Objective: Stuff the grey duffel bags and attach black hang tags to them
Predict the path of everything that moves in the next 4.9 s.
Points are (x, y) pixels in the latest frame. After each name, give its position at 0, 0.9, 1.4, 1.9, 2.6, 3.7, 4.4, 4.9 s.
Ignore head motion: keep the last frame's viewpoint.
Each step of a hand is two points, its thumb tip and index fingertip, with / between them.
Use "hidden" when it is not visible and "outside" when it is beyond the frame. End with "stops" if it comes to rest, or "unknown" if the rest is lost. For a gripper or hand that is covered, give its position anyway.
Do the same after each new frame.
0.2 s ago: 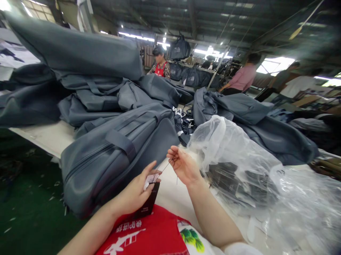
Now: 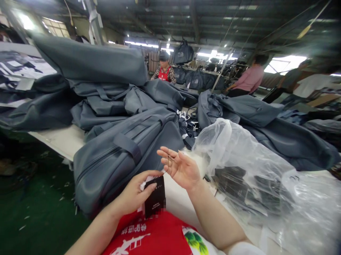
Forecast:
grey duffel bag: (127, 157) (133, 151) (133, 163) (135, 162) stops
black hang tag with string: (155, 196) (114, 214) (124, 171) (123, 173) (123, 177) (127, 153) (133, 144) (135, 154)
crumpled white cloth: (145, 184) (94, 176) (104, 144) (110, 148) (118, 151) (109, 157) (112, 155) (118, 163)
left hand: (155, 184)/(160, 174) (119, 165)/(123, 174) (115, 142)/(122, 147) (116, 147)/(121, 154) (125, 154)/(126, 147) (115, 136)/(121, 139) (111, 139)/(117, 141) (117, 139)/(122, 150)
right hand: (177, 151)/(165, 148) (125, 147)/(130, 140) (129, 139)/(112, 138) (130, 143)/(121, 147) (129, 138)/(122, 138) (141, 148)/(127, 137) (124, 187)/(112, 165) (137, 157)/(135, 147)

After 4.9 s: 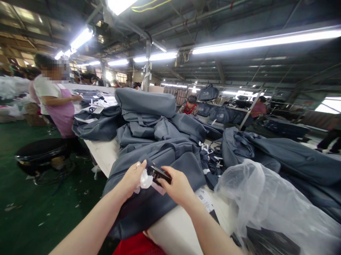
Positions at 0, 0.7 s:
black hang tag with string: (159, 177) (158, 185)
crumpled white cloth: (144, 181) (121, 166)
left hand: (149, 160)/(149, 170) (132, 153)/(128, 157)
right hand: (160, 180)/(160, 170) (161, 184)/(161, 185)

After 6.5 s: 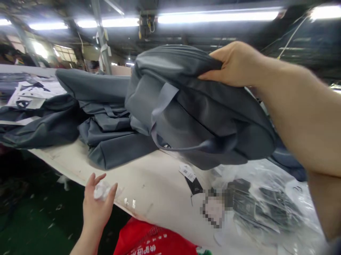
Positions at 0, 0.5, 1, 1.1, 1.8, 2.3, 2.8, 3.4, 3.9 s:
crumpled white cloth: (101, 191) (107, 208) (140, 158) (163, 145) (195, 143) (115, 149) (101, 187) (133, 178) (135, 191)
grey duffel bag: (197, 110) (156, 172) (163, 173) (164, 173) (166, 177) (160, 167) (160, 167) (168, 168) (165, 161)
left hand: (115, 184)/(97, 173) (114, 199)/(113, 198) (158, 147)/(158, 142) (170, 143)/(170, 142) (200, 150)/(196, 151) (123, 150)/(114, 155) (95, 181)/(101, 168) (121, 185)/(122, 180) (115, 162)/(104, 146)
right hand: (200, 78)/(197, 73) (175, 154)/(171, 150) (198, 150)/(199, 149) (200, 152)/(200, 155) (201, 156)/(201, 156) (190, 143)/(193, 143) (156, 166)/(153, 158) (147, 151)/(141, 157) (149, 185)/(142, 166)

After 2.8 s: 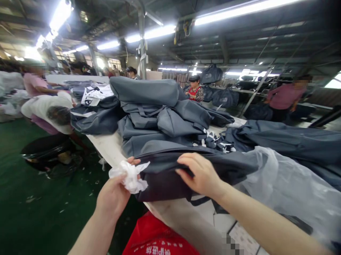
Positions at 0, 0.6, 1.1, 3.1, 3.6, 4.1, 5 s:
crumpled white cloth: (131, 176) (156, 176) (158, 188) hidden hidden hidden (107, 227)
grey duffel bag: (184, 172) (193, 175) (190, 167) hidden hidden (171, 175) (159, 186)
dark strap with white-wrapped clips: hidden hidden hidden hidden (222, 162) (233, 140) (139, 189)
left hand: (127, 170)/(132, 160) (146, 179)/(147, 175) (143, 157)/(136, 141) unknown
right hand: (180, 170)/(178, 161) (173, 153)/(165, 158) (171, 187)/(166, 166) (211, 182)/(207, 182) (219, 153)/(221, 154) (232, 137)/(231, 137) (144, 182)/(142, 187)

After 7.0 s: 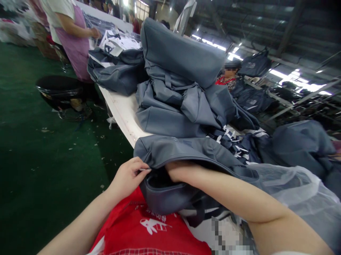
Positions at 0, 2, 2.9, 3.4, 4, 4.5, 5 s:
crumpled white cloth: (140, 171) (129, 173) (155, 147) (192, 219) outside (273, 231) (246, 212)
grey duffel bag: (184, 174) (185, 175) (202, 181) (219, 184) (222, 191) (205, 195) (199, 193)
left hand: (149, 169)/(150, 171) (144, 173)/(142, 163) (167, 155)/(167, 136) unknown

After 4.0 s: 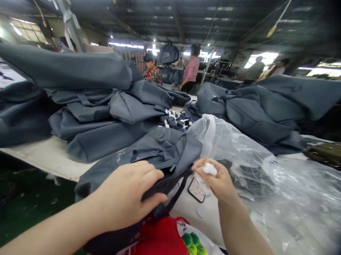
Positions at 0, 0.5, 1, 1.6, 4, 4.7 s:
crumpled white cloth: (209, 169) (196, 170) (184, 170) (176, 134) hidden (132, 160)
grey duffel bag: (147, 174) (145, 184) (145, 185) (136, 167) (130, 158) (123, 152)
left hand: (162, 192)/(162, 177) (168, 175)/(175, 169) (173, 165)/(170, 168) (57, 210)/(72, 203) (160, 185)/(170, 174) (140, 157)/(139, 158)
right hand: (197, 169)/(204, 172) (194, 171)/(187, 153) (184, 172)/(177, 160) (172, 134)/(174, 131) (161, 186)/(151, 188) (184, 180)/(183, 179)

